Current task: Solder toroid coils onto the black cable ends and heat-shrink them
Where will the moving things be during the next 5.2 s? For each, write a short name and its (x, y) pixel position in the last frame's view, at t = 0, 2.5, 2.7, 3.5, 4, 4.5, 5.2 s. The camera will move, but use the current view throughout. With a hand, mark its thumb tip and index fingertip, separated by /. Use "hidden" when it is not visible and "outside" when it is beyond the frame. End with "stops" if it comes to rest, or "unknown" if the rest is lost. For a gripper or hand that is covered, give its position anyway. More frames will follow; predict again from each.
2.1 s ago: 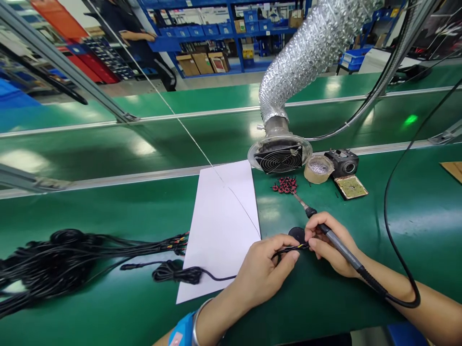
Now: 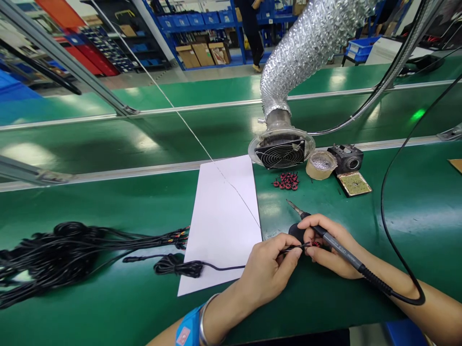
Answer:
soldering iron: (334, 244) (336, 253) (336, 247) (250, 181) (247, 182) (328, 200) (309, 199)
bundled black cable: (180, 267) (196, 265) (191, 259) (151, 191) (141, 190) (145, 189) (145, 189)
red toroid coil: (315, 244) hidden hidden (242, 173) (241, 176) stops
thin solder wire: (206, 151) hidden (130, 178) (126, 125) (173, 137) (228, 131) (221, 130)
right hand: (307, 249)/(299, 230) (313, 245)/(305, 246) (315, 239)/(307, 240) (233, 176)/(236, 171) (234, 178)/(232, 173) (314, 194)/(320, 187) (297, 202)/(302, 192)

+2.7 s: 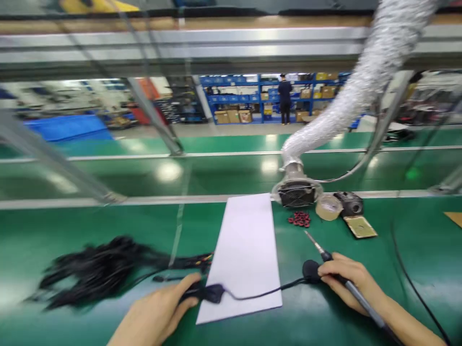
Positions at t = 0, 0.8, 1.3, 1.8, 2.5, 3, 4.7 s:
soldering iron: (348, 284) (266, 217) (264, 217) (336, 237) (319, 238) (316, 242) (323, 272)
bundled black cable: (206, 292) (178, 220) (177, 216) (201, 214) stops
thin solder wire: (182, 207) (191, 169) (217, 178) (256, 176) (251, 175) (238, 178) hidden
left hand: (190, 299)/(199, 287) (193, 224)/(196, 214) (223, 300)/(234, 267) (284, 219)/(287, 214) (300, 219)/(306, 220) (284, 232)/(293, 239) unknown
right hand: (327, 277)/(320, 276) (253, 212)/(255, 207) (254, 213)/(253, 208) (323, 232)/(328, 225) (308, 241)/(312, 230) (307, 238)/(311, 232) (309, 292)/(314, 287)

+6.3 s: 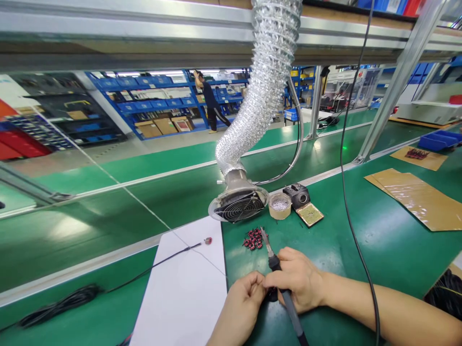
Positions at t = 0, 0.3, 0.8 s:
soldering iron: (282, 286) (282, 289) (287, 274)
thin solder wire: (137, 200) (142, 205) (157, 214)
left hand: (270, 278)/(263, 294) (269, 276)/(264, 294) (264, 289)/(265, 289)
right hand: (275, 292)/(268, 288) (273, 291)/(263, 287) (281, 279)/(268, 275)

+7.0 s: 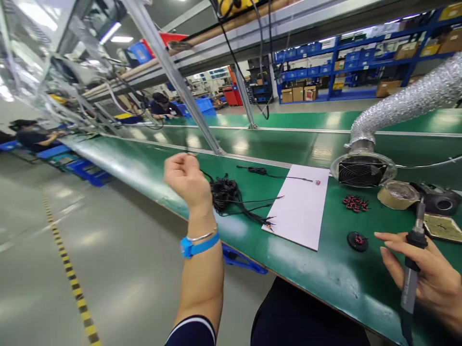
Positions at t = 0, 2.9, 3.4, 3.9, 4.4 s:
soldering iron: (413, 264) (378, 243) (378, 246) (379, 248) (388, 252)
bundled black cable: hidden (314, 209) (312, 209) (312, 211) (295, 209)
right hand: (384, 251)/(386, 246) (363, 236)/(364, 233) (362, 243)/(363, 235) (362, 240)/(361, 235) (366, 241)/(368, 238)

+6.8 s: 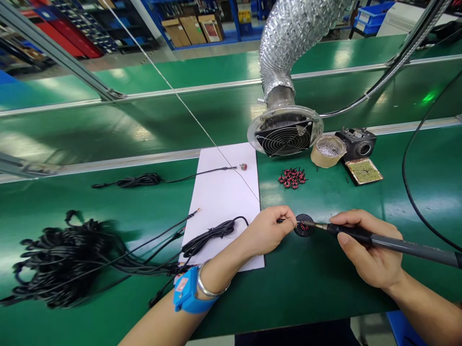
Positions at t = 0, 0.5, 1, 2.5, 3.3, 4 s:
soldering iron: (375, 239) (375, 240) (373, 244) (358, 243) (326, 246) (325, 248)
thin solder wire: (202, 129) (203, 129) (203, 129) (206, 138) (209, 134) (200, 143)
left hand: (294, 223)/(294, 229) (294, 223)/(293, 229) (294, 223)/(293, 229) (299, 220)/(292, 233) (301, 231)/(299, 244) (299, 230)/(296, 243)
right hand: (339, 231)/(334, 226) (340, 232)/(335, 227) (339, 235)/(331, 230) (330, 224)/(325, 203) (310, 233)/(296, 226) (312, 236)/(297, 228)

